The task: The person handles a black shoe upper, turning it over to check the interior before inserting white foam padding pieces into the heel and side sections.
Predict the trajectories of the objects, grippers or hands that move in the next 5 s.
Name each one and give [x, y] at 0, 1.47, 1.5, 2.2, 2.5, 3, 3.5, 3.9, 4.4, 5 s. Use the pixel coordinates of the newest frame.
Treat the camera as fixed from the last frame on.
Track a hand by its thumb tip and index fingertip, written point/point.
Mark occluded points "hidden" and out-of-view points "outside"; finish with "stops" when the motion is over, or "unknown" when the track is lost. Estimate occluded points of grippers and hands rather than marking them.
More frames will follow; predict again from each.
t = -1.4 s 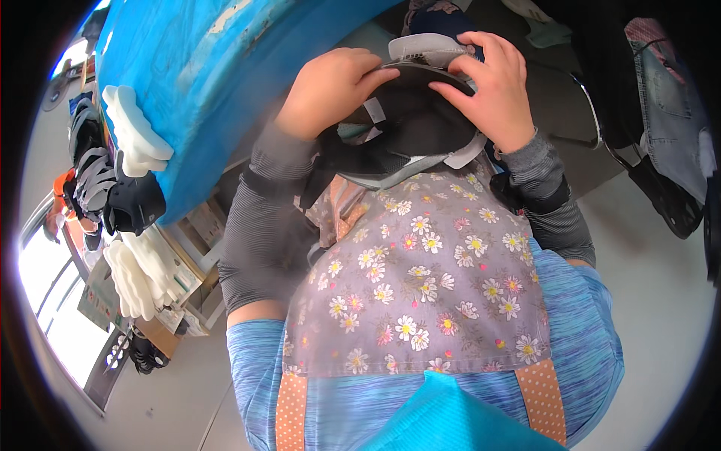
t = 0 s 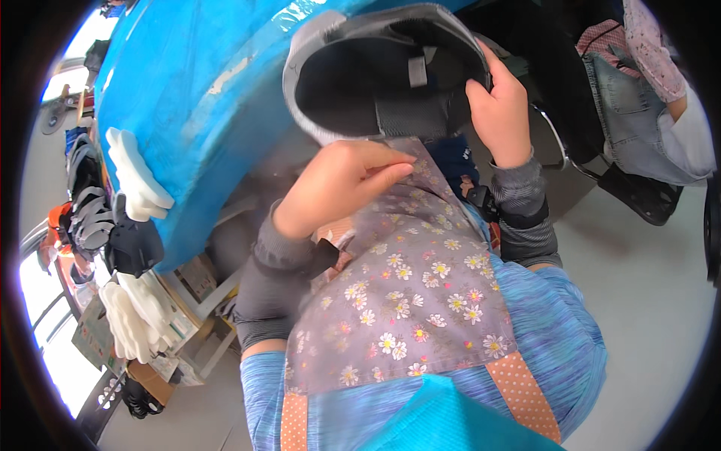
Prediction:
black shoe upper with pale grey trim: [385, 79] [408, 170] [409, 172] [413, 183] [412, 185] [411, 190] [408, 189] stops
left hand: [397, 154]/[399, 146] [440, 161]/[433, 149] [437, 154]/[427, 140] [411, 145]/[405, 146] [416, 143]/[404, 147] [413, 145]/[397, 140] [409, 159]/[399, 157] [402, 161]/[395, 160] [405, 157]/[392, 161] [402, 148]/[390, 151]
right hand: [474, 78]/[476, 42] [459, 142]/[449, 120] [459, 142]/[450, 123] [442, 144]/[429, 126] [439, 145]/[424, 125] [441, 149]/[425, 130] [432, 141]/[416, 125] [430, 149]/[410, 134] [418, 139]/[403, 120] [421, 145]/[400, 131]

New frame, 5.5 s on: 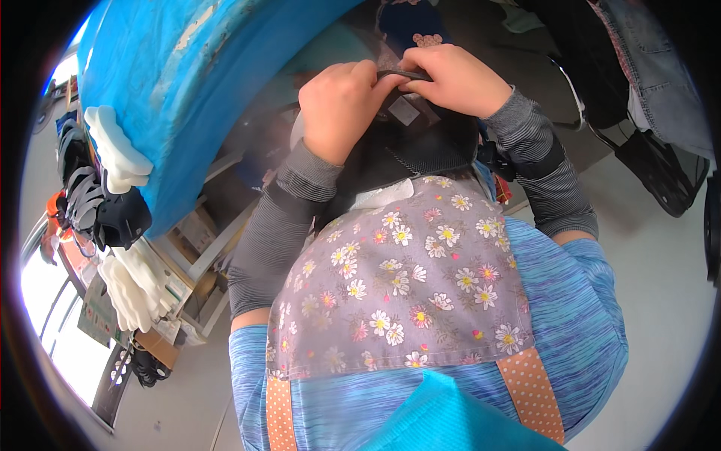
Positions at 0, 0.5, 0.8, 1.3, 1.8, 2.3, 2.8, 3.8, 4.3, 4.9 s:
black shoe upper with pale grey trim: [397, 135] [395, 135] [398, 136] [396, 129] [400, 129] [399, 120] [398, 117] [391, 112] [376, 93] [262, 59]
left hand: [398, 79]/[367, 88] [388, 89]/[371, 99] [388, 88]/[368, 104] [384, 102]/[364, 116] [377, 86]/[357, 100] [360, 103]/[337, 112] [351, 80]/[336, 82] [336, 107]/[311, 115] [261, 83]/[241, 40] [207, 94]/[218, 58]
right hand: [409, 85]/[399, 71] [400, 80]/[390, 68] [399, 78]/[394, 72] [413, 63]/[408, 53] [413, 76]/[401, 63] [399, 68]/[403, 64] [391, 73]/[395, 66] [413, 71]/[419, 59] [415, 43]/[416, 32] [241, 65]/[256, 12]

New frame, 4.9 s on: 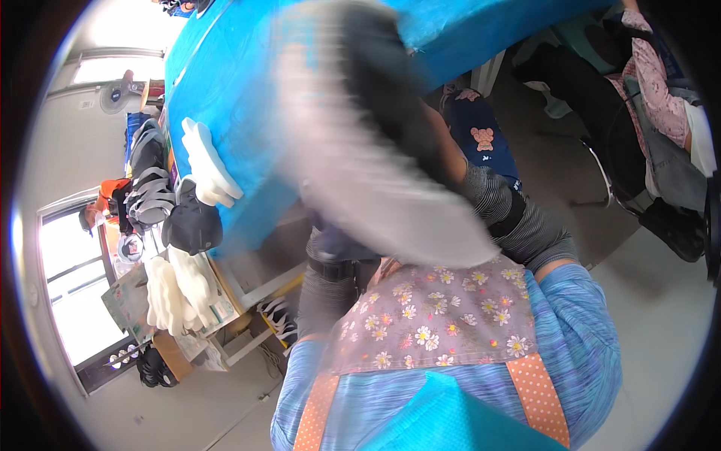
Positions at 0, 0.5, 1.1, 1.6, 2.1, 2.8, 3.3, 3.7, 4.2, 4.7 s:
black shoe upper with pale grey trim: [372, 135] [297, 155] [272, 182] [281, 245] [344, 260] [325, 261] [343, 271] [370, 253] [444, 150] [450, 161]
left hand: [326, 150]/[333, 124] [292, 148]/[304, 128] [308, 146]/[314, 126] [223, 201]/[240, 147] [282, 162]/[287, 133] [279, 163]/[300, 138] [291, 170]/[305, 146] [283, 168]/[283, 145] [381, 148]/[372, 126] [414, 172]/[390, 176]
right hand: [362, 137]/[374, 100] [350, 134]/[362, 120] [348, 148]/[360, 110] [354, 167]/[359, 145] [365, 178]/[368, 135] [344, 175]/[363, 142] [330, 159]/[358, 131] [338, 166]/[348, 132] [375, 105]/[373, 87] [400, 111]/[400, 115]

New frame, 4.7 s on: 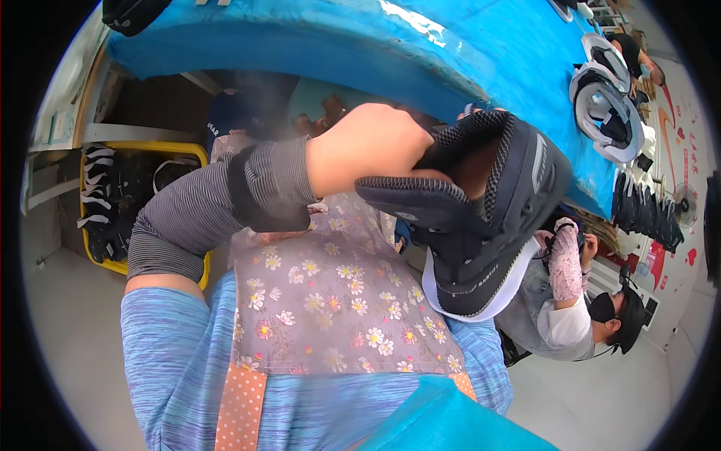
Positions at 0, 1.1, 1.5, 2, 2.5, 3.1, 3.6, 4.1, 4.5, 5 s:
black shoe upper with pale grey trim: [479, 209] [472, 204] [467, 243] [467, 255] [473, 246] [483, 220] [490, 238] [475, 224] [466, 230] [472, 245]
left hand: [440, 182]/[405, 158] [437, 218]/[399, 194] [444, 190]/[427, 186] [422, 218]/[398, 190] [421, 180]/[401, 163] [455, 161]/[414, 140] [447, 184]/[420, 159] [418, 177]/[410, 159] [418, 199]/[395, 181] [420, 223]/[388, 195]
right hand: [493, 150]/[477, 143] [467, 163]/[453, 149] [463, 174]/[455, 155] [481, 185]/[473, 164] [484, 160]/[471, 139] [485, 145]/[508, 123] [490, 162]/[495, 134] [462, 122]/[474, 115] [486, 142]/[482, 148] [484, 161]/[466, 138]

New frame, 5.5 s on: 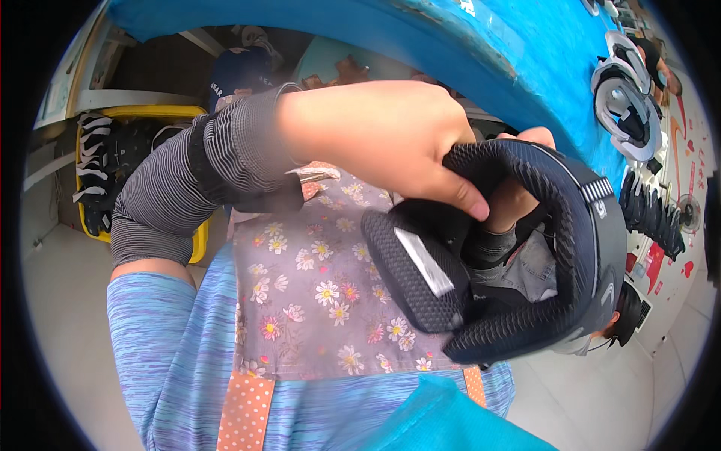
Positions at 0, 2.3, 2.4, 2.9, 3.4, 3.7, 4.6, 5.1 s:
black shoe upper with pale grey trim: [507, 248] [536, 181] [538, 194] [514, 182] [512, 176] [505, 165] outside outside
left hand: [467, 212]/[437, 178] [429, 170]/[418, 156] [443, 145]/[443, 123] [461, 141]/[466, 114] [476, 100]/[483, 79] [416, 82]/[433, 39] outside [369, 22]/[381, 6]
right hand: [522, 143]/[508, 149] [563, 187]/[550, 118] [581, 197]/[569, 130] [596, 185]/[585, 135] [556, 167]/[532, 141] [543, 118]/[520, 111] [436, 28]/[442, 27] [449, 20]/[527, 28]

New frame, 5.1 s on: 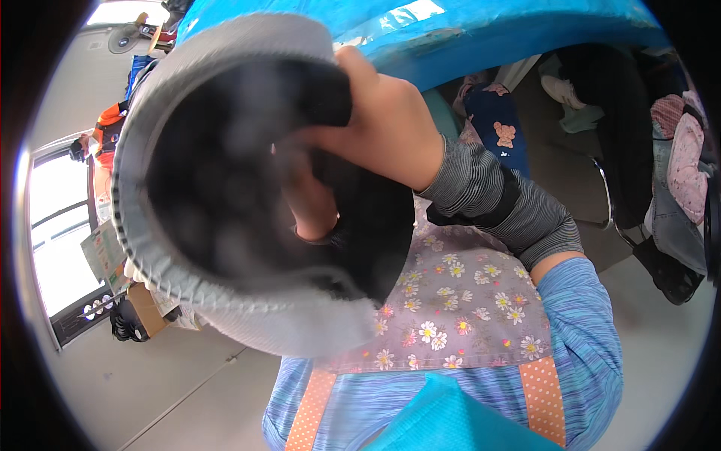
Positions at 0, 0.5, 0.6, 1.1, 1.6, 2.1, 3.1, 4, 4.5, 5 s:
black shoe upper with pale grey trim: [261, 186] [399, 154] [398, 157] [420, 170] [429, 152] [304, 183] [249, 203] [304, 149] [287, 155] [305, 154]
left hand: [309, 152]/[314, 125] [350, 169]/[337, 136] [356, 178]/[341, 150] [377, 186]/[363, 164] [365, 177]/[346, 141] [313, 156]/[317, 127] [256, 163]/[276, 137] [281, 169]/[281, 158] [240, 184]/[235, 168] [289, 164]/[275, 148]
right hand: [299, 140]/[327, 67] [390, 150]/[380, 98] [394, 168]/[376, 125] [411, 176]/[394, 146] [402, 163]/[393, 134] [335, 161]/[333, 128] [331, 162]/[335, 141] [360, 121]/[353, 109] [347, 143]/[364, 157] [349, 122]/[343, 105]

